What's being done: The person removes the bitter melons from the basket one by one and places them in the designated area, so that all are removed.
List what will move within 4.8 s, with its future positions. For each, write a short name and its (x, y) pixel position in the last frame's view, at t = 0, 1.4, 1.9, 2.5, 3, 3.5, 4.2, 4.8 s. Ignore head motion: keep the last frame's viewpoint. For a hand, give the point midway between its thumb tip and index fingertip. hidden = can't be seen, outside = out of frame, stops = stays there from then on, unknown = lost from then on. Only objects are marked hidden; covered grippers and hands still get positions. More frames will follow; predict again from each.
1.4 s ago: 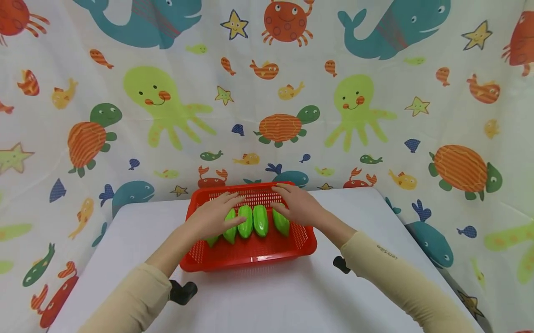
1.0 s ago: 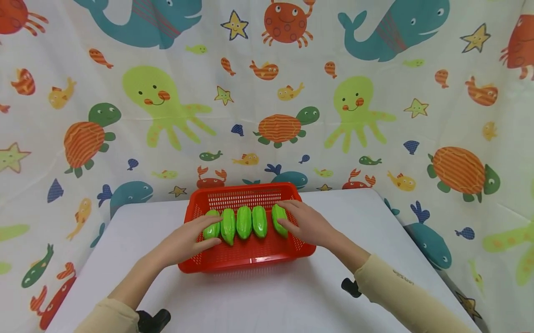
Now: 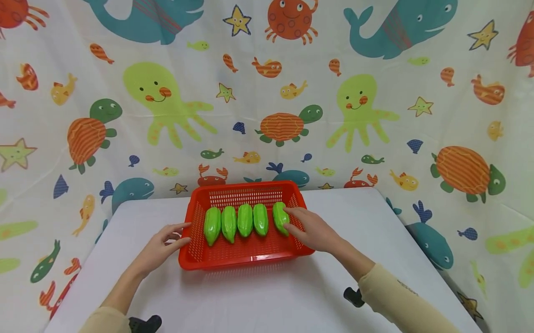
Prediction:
right hand: (279, 220) (265, 182) (266, 189) (267, 195) (268, 206) (267, 210) (266, 215) (263, 214)

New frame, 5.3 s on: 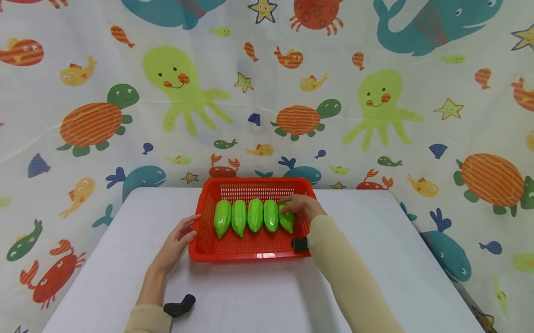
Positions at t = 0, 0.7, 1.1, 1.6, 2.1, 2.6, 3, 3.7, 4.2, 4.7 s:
green bitter melon: (286, 217) (286, 217) (286, 217) (285, 216) (295, 189) (329, 189) (338, 202) (334, 219) (332, 218) (330, 216)
right hand: (274, 209) (274, 210) (274, 210) (273, 210) (286, 181) (327, 178) (337, 192) (330, 210) unknown

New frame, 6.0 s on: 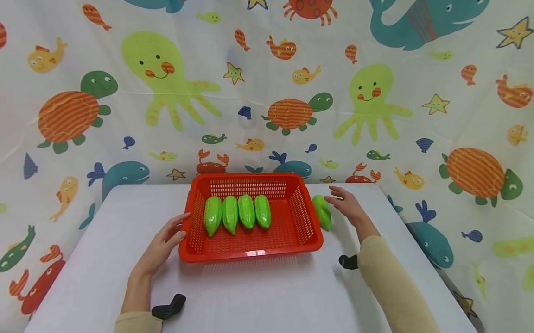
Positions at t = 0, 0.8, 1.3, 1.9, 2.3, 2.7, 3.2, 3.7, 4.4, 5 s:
right hand: (323, 192) (296, 173) (281, 171) (273, 176) (268, 179) (264, 178) (259, 183) (257, 190) (257, 197) (254, 203)

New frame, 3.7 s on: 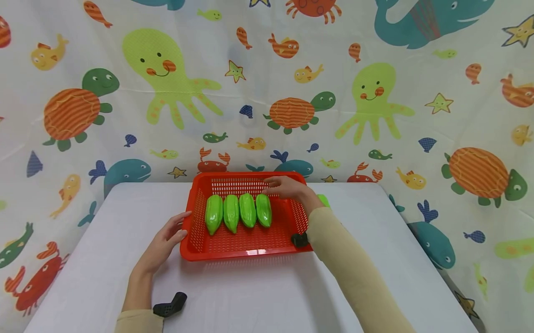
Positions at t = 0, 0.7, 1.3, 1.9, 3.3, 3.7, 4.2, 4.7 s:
green bitter melon: (264, 210) (264, 210) (264, 210) (265, 211) (267, 208) (266, 206) (266, 195) (271, 182)
right hand: (258, 189) (258, 196) (255, 202) (253, 205) (256, 205) (255, 202) (253, 191) (261, 175)

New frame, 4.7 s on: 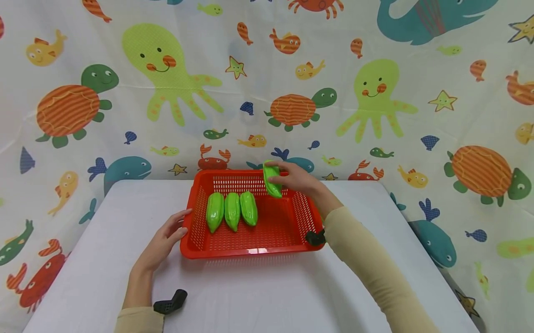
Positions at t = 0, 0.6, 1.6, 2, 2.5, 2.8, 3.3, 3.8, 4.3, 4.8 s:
green bitter melon: (272, 180) (295, 176) (333, 187) (338, 191) (340, 204) stops
right hand: (261, 173) (286, 168) (329, 177) (333, 184) (333, 197) (332, 200) (330, 201) (330, 202) (329, 201) (332, 198)

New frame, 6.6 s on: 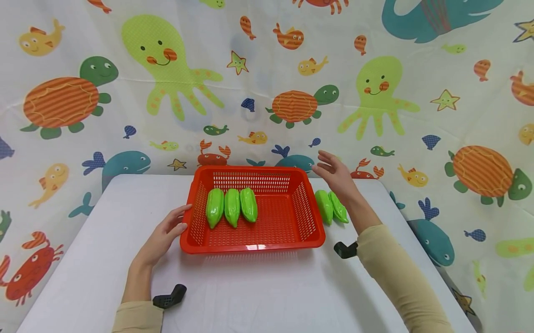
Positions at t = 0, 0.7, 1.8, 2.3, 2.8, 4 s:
right hand: (312, 159) (286, 162) (255, 162) (245, 168) (244, 174) (243, 192)

